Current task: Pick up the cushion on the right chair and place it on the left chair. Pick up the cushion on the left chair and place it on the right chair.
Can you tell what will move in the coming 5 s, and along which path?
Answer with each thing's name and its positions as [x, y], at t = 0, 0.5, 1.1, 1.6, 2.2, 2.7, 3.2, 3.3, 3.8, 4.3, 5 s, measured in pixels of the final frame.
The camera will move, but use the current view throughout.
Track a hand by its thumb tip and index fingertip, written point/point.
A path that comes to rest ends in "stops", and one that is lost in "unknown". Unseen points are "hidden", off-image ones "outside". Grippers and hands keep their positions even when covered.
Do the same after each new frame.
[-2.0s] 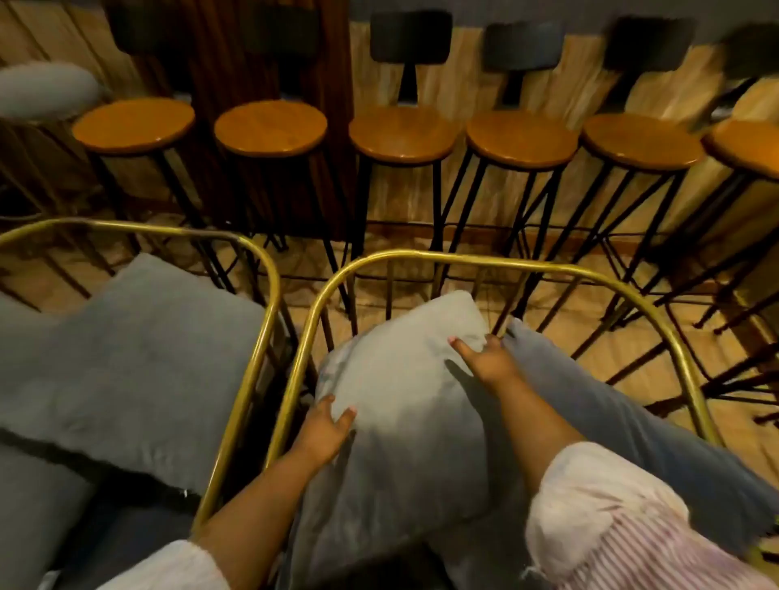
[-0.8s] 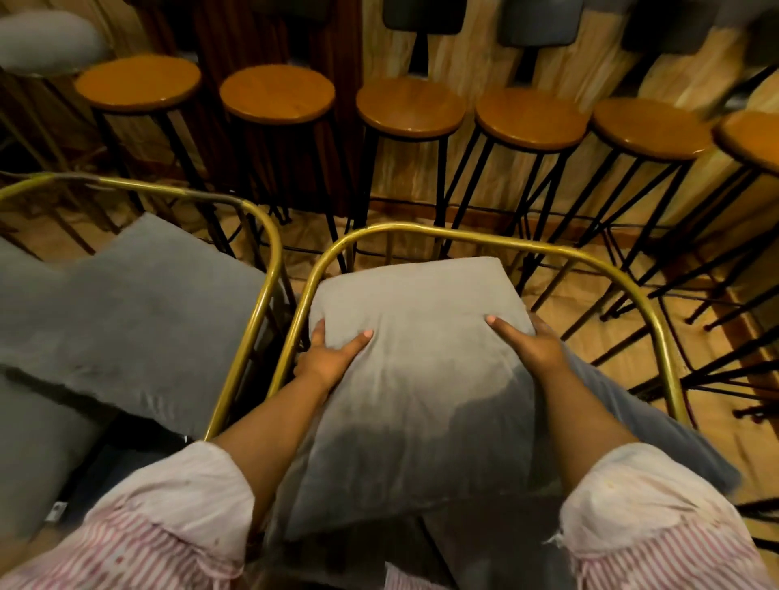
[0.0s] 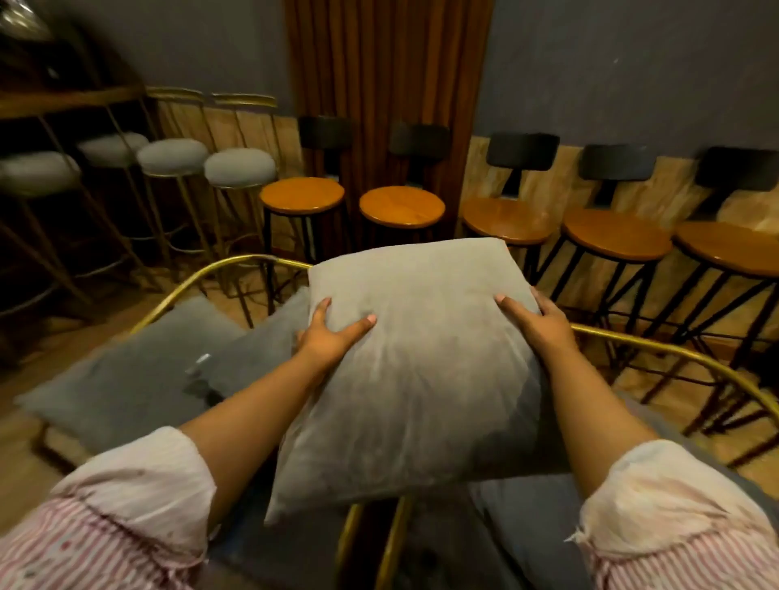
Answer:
grey velvet cushion: [420, 365] [268, 334] [252, 351] [251, 334] stops
blue-grey velvet cushion: [572, 523] [572, 523] [572, 523] [572, 523] [572, 523] [653, 564] [641, 556] [643, 546] [582, 555] outside [547, 450]
left hand: [373, 313]/[327, 295] [206, 275]/[181, 258] [224, 346]/[201, 311] [326, 328]/[319, 301] [641, 496]/[609, 459] [601, 466]/[576, 448] [589, 471]/[553, 457] [585, 469]/[551, 454] [541, 486]/[494, 448] [549, 552]/[491, 505] [567, 545]/[529, 505]
right hand: [499, 292]/[527, 286] [301, 289]/[340, 279] [259, 338]/[291, 311] [381, 358]/[398, 342] [766, 571]/outside outside outside outside [723, 539]/[768, 534] [700, 566]/[732, 553] [643, 561]/[665, 538]

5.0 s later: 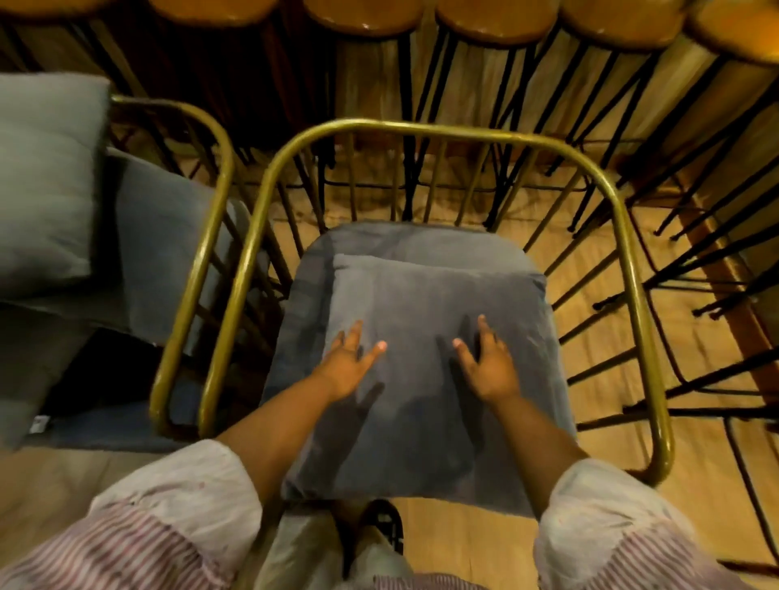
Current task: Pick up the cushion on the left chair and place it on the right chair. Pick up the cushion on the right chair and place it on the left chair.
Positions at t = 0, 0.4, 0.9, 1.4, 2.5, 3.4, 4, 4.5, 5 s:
grey velvet cushion: [30, 182] [30, 182] [30, 182] [21, 221] [1, 220] [371, 297] [441, 184] [454, 126] [455, 171]
left hand: [381, 343]/[356, 318] [164, 271]/[164, 293] outside outside outside [218, 173]/[212, 171] [376, 73]/[316, 61] [400, 98]/[343, 63] [411, 151]/[361, 130]
right hand: [455, 339]/[482, 316] [248, 254]/[274, 218] outside outside/[18, 117] outside/[24, 95] [486, 207]/[525, 201] [550, 95]/[582, 99] [515, 116]/[571, 89] [509, 166]/[556, 148]

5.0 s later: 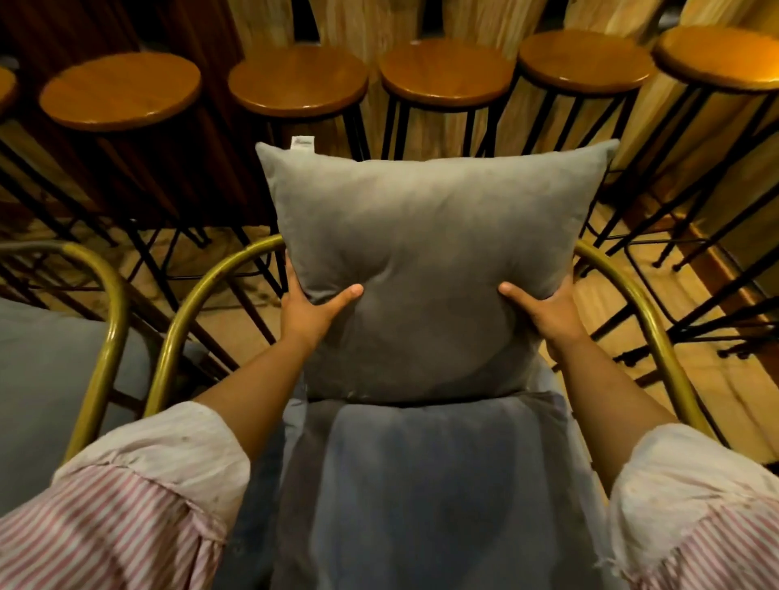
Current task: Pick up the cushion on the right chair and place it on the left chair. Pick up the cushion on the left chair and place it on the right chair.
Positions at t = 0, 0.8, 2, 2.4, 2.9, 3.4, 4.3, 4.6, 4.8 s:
grey velvet cushion: [426, 274] [398, 299] stops
grey velvet cushion: [49, 383] [49, 383] [49, 383] [49, 383] outside outside outside outside outside
left hand: [361, 285]/[294, 254] [353, 413]/[322, 381] outside outside outside outside outside outside outside
right hand: [496, 287]/[553, 248] [488, 390]/[511, 350] outside outside/[26, 408] [50, 384]/[123, 379] [41, 387]/[129, 375] outside outside outside

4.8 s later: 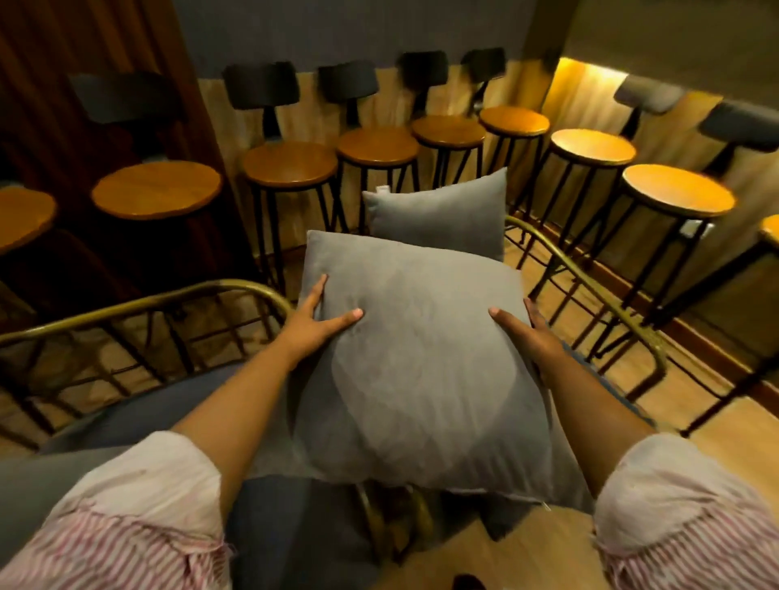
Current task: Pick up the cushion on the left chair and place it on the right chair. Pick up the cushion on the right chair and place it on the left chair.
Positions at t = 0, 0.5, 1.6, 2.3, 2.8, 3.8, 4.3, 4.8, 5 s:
grey velvet cushion: [420, 365] [523, 339] [523, 348] stops
grey velvet cushion: [43, 493] [43, 493] [43, 493] [43, 493] outside [188, 555] [196, 536] [179, 545] [185, 556]
left hand: [360, 310]/[323, 271] [500, 312]/[444, 291] [406, 397]/[375, 377] outside outside outside outside outside outside
right hand: [492, 308]/[525, 297] [583, 286]/[598, 274] [446, 362]/[444, 351] [87, 547]/[119, 512] [8, 487]/[44, 457] [99, 482]/[127, 430] [187, 474]/[208, 432] [215, 477]/[255, 442] [211, 489]/[255, 446]

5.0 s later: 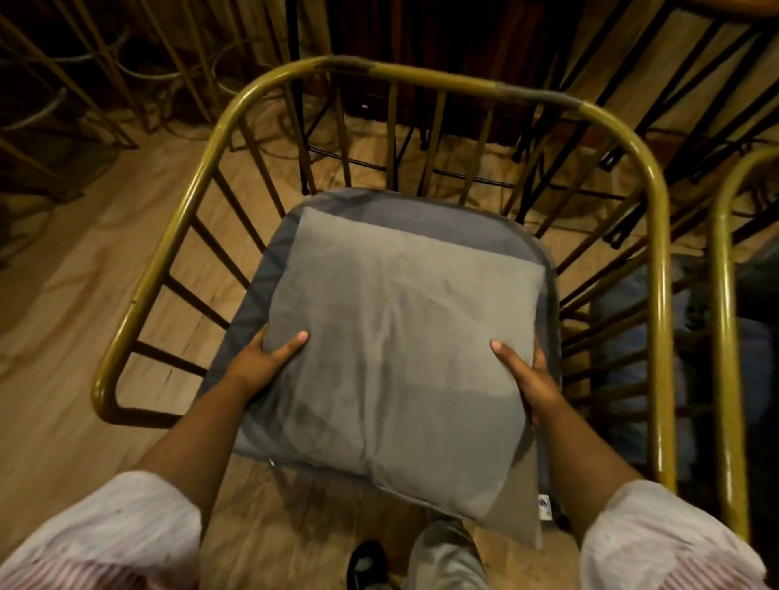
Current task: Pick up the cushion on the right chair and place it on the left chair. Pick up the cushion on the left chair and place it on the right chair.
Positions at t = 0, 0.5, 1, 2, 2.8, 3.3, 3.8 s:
grey velvet cushion: outside outside outside outside outside [726, 92] [498, 22]
grey velvet cushion: [396, 365] [398, 365] [400, 328] stops
left hand: [311, 327]/[285, 324] [315, 341]/[275, 333] [594, 370]/[536, 346] outside outside outside outside
right hand: [492, 342]/[523, 325] [492, 350]/[526, 335] [718, 437]/[694, 440] outside outside outside [587, 50]/[678, 26]

